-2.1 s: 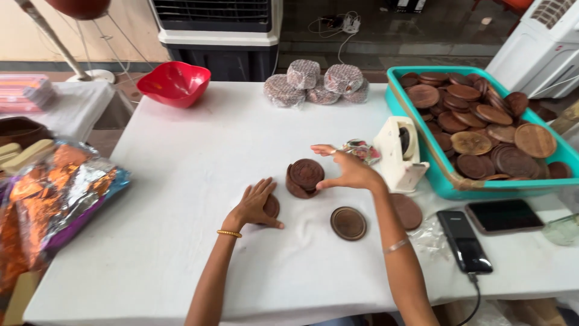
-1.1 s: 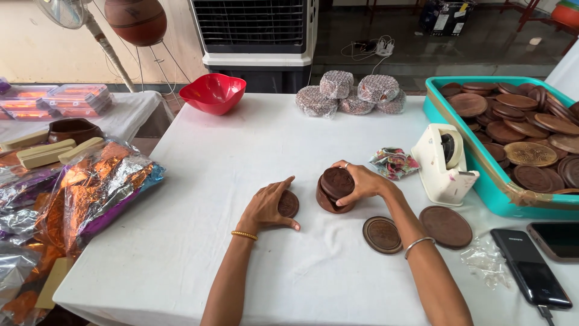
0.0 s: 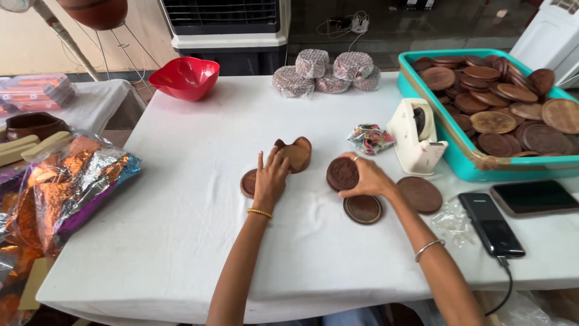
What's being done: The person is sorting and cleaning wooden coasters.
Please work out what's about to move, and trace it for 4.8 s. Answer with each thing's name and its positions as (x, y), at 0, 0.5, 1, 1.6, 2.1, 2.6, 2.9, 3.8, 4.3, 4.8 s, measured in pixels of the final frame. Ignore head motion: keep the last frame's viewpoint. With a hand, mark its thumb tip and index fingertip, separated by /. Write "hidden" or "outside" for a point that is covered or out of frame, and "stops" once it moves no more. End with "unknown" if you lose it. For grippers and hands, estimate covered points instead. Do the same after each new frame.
dark carved wooden coaster: (343, 172) (334, 178) (315, 171) (327, 193) stops
wooden coaster with pale ring: (363, 207) (363, 207) (363, 207) (361, 207) (291, 150) stops
left hand: (286, 169)/(287, 160) (327, 199)/(325, 166) (303, 173)/(304, 161) (331, 211)/(329, 190) stops
right hand: (341, 197)/(339, 159) (337, 203)/(340, 160) (342, 194)/(351, 160) (359, 230)/(365, 192) (289, 169)/(289, 125) (288, 166)/(283, 139) (287, 166)/(284, 138) (292, 171)/(288, 132) (289, 174)/(287, 130) (290, 166)/(291, 128)

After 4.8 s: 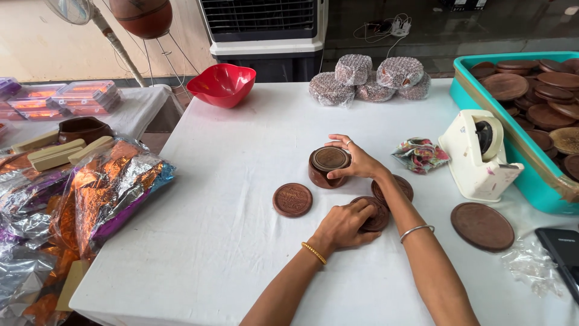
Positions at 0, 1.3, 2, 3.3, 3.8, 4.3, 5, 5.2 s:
dark carved wooden coaster: (371, 215) (368, 211) (364, 198) (355, 194) stops
wooden coaster with pale ring: (330, 158) (450, 152) outside stops
floral cloth: (421, 155) (421, 155) (421, 155) (421, 155) (408, 142) (376, 205) (371, 203) (371, 205)
left hand: (376, 236)/(372, 212) (362, 226)/(355, 202) (353, 203)/(345, 193) (360, 210)/(342, 179) (362, 204)/(345, 179) (373, 217)/(348, 163) (335, 184)/(339, 183) (336, 181)/(340, 185)
right hand: (329, 179)/(331, 136) (450, 158)/(466, 146) (451, 161)/(463, 144) (412, 142)/(428, 128) (419, 133)/(424, 126) (379, 170)/(388, 173) (388, 170)/(396, 168) (389, 170)/(398, 168)

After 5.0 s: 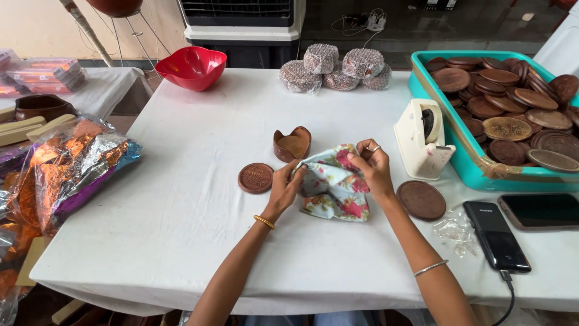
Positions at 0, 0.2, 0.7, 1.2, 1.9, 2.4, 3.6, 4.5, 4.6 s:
dark carved wooden coaster: (317, 175) (317, 175) (317, 175) (317, 175) (317, 175) (317, 175) (323, 179) (305, 172) (299, 166)
floral cloth: (334, 184) (334, 186) (324, 201) (325, 193) (319, 222) (321, 238) (343, 140) (316, 160) (310, 165)
left hand: (304, 167)/(308, 167) (304, 164)/(309, 169) (297, 168)/(316, 175) (304, 175)/(305, 168) (302, 206)/(302, 198) (316, 218)/(313, 200) (342, 181)/(324, 153) (284, 163)/(303, 159) (280, 160)/(300, 154)
right hand: (351, 154)/(357, 153) (352, 155)/(360, 154) (344, 180)/(344, 156) (339, 160)/(347, 158) (351, 218)/(338, 205) (338, 237)/(339, 212) (346, 144)/(349, 135) (329, 174)/(315, 150) (325, 181)/(306, 158)

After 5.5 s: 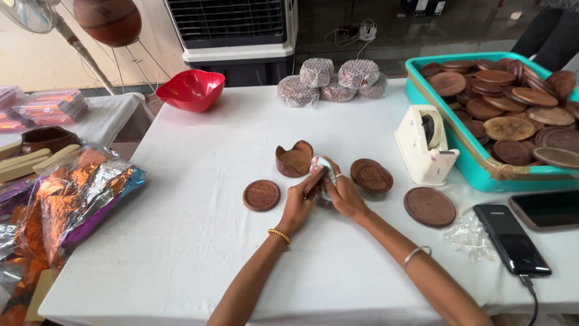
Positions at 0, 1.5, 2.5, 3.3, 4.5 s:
floral cloth: (324, 173) (320, 180) (320, 179) (330, 181) (330, 187)
right hand: (327, 180)/(325, 158) (323, 183)/(321, 161) (320, 185)/(319, 162) (333, 175)/(327, 164) (329, 184)/(326, 174)

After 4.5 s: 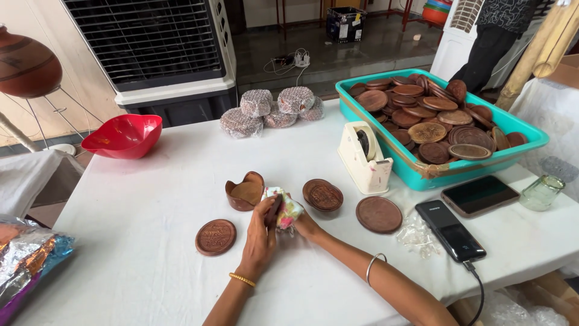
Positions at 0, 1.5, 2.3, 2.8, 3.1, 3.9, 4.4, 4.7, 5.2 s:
dark carved wooden coaster: (273, 210) (272, 211) (270, 210) (270, 207) (259, 215) (271, 207) (270, 209) (272, 211) (279, 210)
floral cloth: (285, 209) (281, 208) (278, 212) (279, 219) (270, 208) (279, 217) (279, 211) (281, 217) (288, 217)
left hand: (271, 222)/(272, 198) (277, 220)/(271, 197) (269, 215)/(268, 201) (266, 216)/(265, 200) (259, 218)/(258, 202) (275, 213)/(272, 197) (268, 217)/(270, 196) (273, 219)/(273, 195) (281, 219)/(280, 193)
right hand: (283, 207)/(279, 197) (284, 197)/(274, 194) (282, 201)/(275, 186) (283, 197)/(268, 191) (268, 218)/(257, 199) (282, 198)/(273, 188) (281, 201)/(272, 185) (283, 199)/(272, 189) (290, 193)/(273, 201)

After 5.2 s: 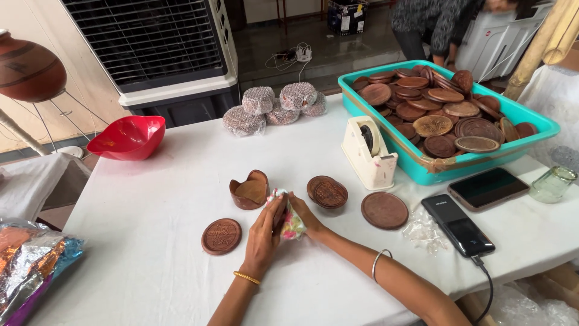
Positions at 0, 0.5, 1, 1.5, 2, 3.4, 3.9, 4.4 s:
dark carved wooden coaster: (280, 211) (276, 217) hidden hidden hidden (271, 216) (271, 205) (272, 195)
floral cloth: (289, 217) (284, 217) (264, 202) (284, 232) (270, 209) (281, 220) (289, 208) (281, 198)
left hand: (282, 220)/(280, 195) (273, 226)/(276, 197) (253, 208)/(271, 198) (274, 212)/(289, 215) (255, 209)/(273, 201) outside (285, 204)/(268, 183) (276, 206)/(277, 193)
right hand: (291, 193)/(274, 201) (286, 206)/(273, 191) (268, 223)/(255, 206) (271, 206)/(273, 207) (266, 224)/(256, 201) (263, 230)/(272, 195) (275, 199)/(280, 190) (272, 200)/(276, 175)

